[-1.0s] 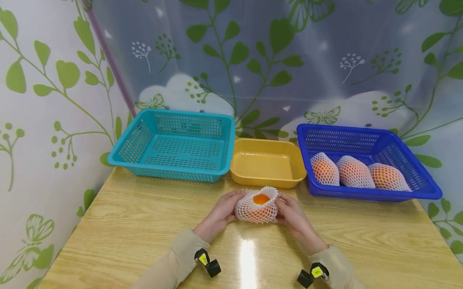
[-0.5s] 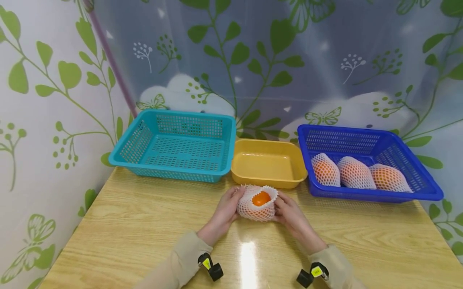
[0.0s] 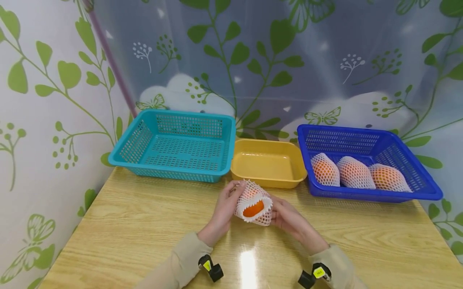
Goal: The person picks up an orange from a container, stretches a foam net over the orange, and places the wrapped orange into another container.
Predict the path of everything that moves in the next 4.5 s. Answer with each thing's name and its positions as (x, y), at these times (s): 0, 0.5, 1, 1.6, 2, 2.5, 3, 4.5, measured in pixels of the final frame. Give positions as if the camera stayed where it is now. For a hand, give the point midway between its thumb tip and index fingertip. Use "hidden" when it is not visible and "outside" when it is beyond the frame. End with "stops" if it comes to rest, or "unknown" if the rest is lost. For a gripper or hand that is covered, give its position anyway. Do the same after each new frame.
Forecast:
orange wrapped in white foam net: (254, 204) (256, 207) (258, 205) (257, 201) (257, 200) (257, 198) (260, 205) (260, 194)
left hand: (245, 182) (249, 184) (250, 184) (252, 181) (250, 180) (248, 179) (255, 184) (249, 181)
right hand: (260, 195) (261, 196) (265, 189) (266, 189) (266, 192) (271, 186) (269, 191) (261, 191)

